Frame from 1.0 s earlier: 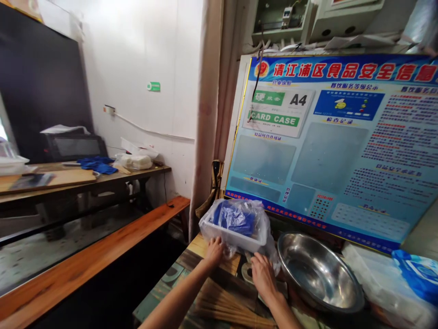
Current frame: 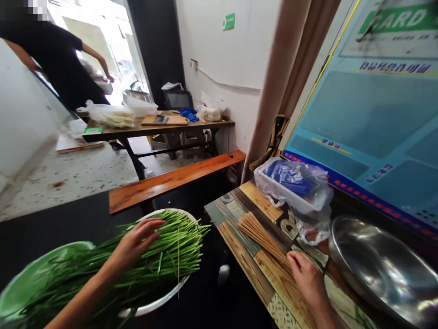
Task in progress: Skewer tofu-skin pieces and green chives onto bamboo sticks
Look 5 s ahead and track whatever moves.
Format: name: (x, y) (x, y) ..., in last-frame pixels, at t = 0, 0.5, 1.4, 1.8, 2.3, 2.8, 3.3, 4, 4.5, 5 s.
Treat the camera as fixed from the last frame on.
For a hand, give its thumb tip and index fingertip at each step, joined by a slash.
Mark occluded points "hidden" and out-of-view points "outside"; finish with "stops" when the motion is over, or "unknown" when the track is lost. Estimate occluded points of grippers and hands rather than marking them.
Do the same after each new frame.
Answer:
bamboo skewer threaded with chives: (179, 253) (179, 253) (175, 270) (180, 256) (190, 263) (180, 265) (179, 264) (179, 264) (178, 263) (174, 262)
left hand: (166, 233)/(167, 224) (163, 262)/(169, 258) (169, 227)/(169, 230) (170, 231)/(172, 233) (184, 241)/(185, 245) (180, 243)/(182, 249) (179, 255)/(179, 259) (160, 235)/(162, 236) (150, 226)/(151, 228) (174, 238)/(177, 244)
right hand: (290, 258)/(287, 260) (251, 240)/(249, 240) (177, 278)/(177, 283) (180, 263)/(176, 273) (193, 280)/(190, 275) (186, 280)/(183, 275) (184, 276)/(180, 278) (182, 278)/(179, 281) (182, 277)/(179, 282) (179, 276)/(175, 278)

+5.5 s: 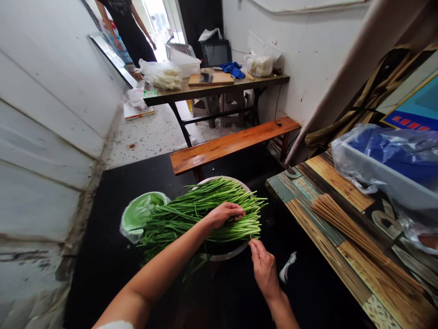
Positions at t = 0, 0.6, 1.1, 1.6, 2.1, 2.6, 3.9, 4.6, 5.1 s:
left hand: (245, 211)/(245, 216) (246, 210)/(245, 214) (245, 209)/(245, 214) (248, 214)/(245, 221) (245, 215)/(245, 217) (243, 197)/(243, 197) (249, 216)/(248, 220) (240, 195)/(240, 197) (246, 200)/(245, 205)
right hand: (254, 246)/(247, 246) (253, 242)/(247, 243) (253, 240)/(246, 240) (254, 241)/(248, 245) (251, 235)/(246, 245) (254, 239)/(249, 249) (254, 237)/(249, 244) stops

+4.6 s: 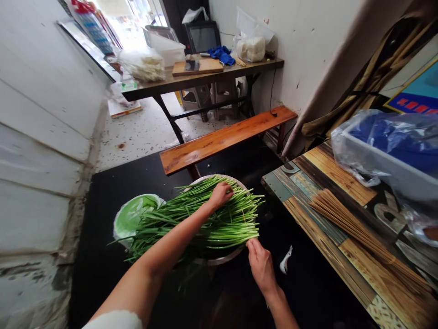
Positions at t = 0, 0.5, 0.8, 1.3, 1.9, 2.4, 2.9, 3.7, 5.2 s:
left hand: (235, 194)/(235, 195) (241, 202)/(241, 206) (240, 206)/(241, 211) (243, 203)/(243, 202) (244, 206)/(242, 207) (243, 207)/(243, 208) stops

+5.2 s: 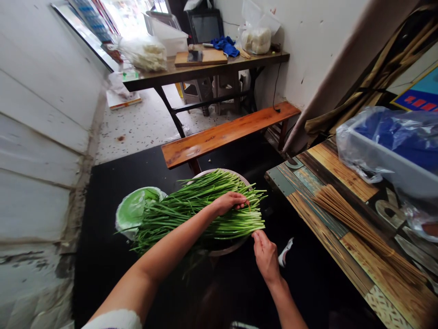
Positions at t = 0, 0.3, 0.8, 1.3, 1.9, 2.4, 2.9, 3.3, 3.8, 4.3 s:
bamboo skewer threaded with chives: (252, 221) (252, 222) (252, 222) (254, 218) (259, 231) (258, 229) (258, 229) (255, 229) (257, 230) (255, 224)
left hand: (248, 200)/(249, 205) (248, 199)/(248, 203) (249, 202)/(249, 207) (251, 209)/(250, 208) (252, 216)/(251, 217) (240, 204)/(240, 205) (238, 195)/(239, 194) (237, 197)/(239, 197) (249, 202)/(250, 203) (251, 198)/(251, 202)
right hand: (256, 234)/(250, 238) (256, 233)/(250, 238) (256, 235)/(250, 240) (256, 225)/(252, 232) (271, 237)/(266, 236) unknown

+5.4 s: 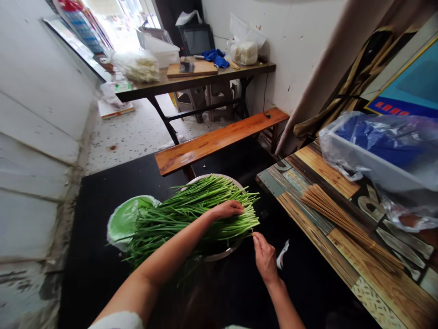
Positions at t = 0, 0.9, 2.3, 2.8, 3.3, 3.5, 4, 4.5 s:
bamboo skewer threaded with chives: (250, 224) (251, 230) (249, 223) (249, 231) (250, 244) (253, 235) (254, 243) (256, 238)
single green chive stalk: hidden hidden (217, 191) (149, 159) (170, 178) (220, 220) hidden hidden
left hand: (246, 213)/(242, 216) (242, 205)/(242, 203) (236, 186)/(236, 189) (133, 115)/(152, 128) (204, 184)/(211, 177) (241, 218)/(243, 214) (237, 200)/(237, 199) (249, 206)/(248, 210)
right hand: (256, 239)/(251, 234) (255, 244)/(250, 243) (251, 230)/(246, 234) (252, 239)/(247, 244) (253, 251)/(247, 251) (255, 243)/(248, 246) (256, 252)/(251, 257) (258, 246)/(251, 248)

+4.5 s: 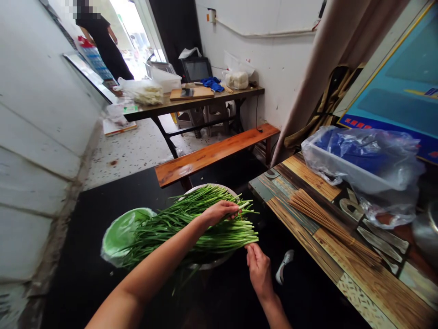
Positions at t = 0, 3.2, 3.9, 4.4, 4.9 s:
bundle of bamboo skewers: (330, 225) (330, 225) (330, 218) (357, 227) (357, 227)
left hand: (240, 209)/(240, 213) (213, 207)/(212, 202) (312, 210)/(308, 211) (294, 201)/(299, 199) (245, 203)/(251, 198)
right hand: (250, 246)/(243, 250) (352, 234)/(346, 238) (350, 238)/(343, 231) (365, 229)/(355, 222) (329, 220)/(323, 223)

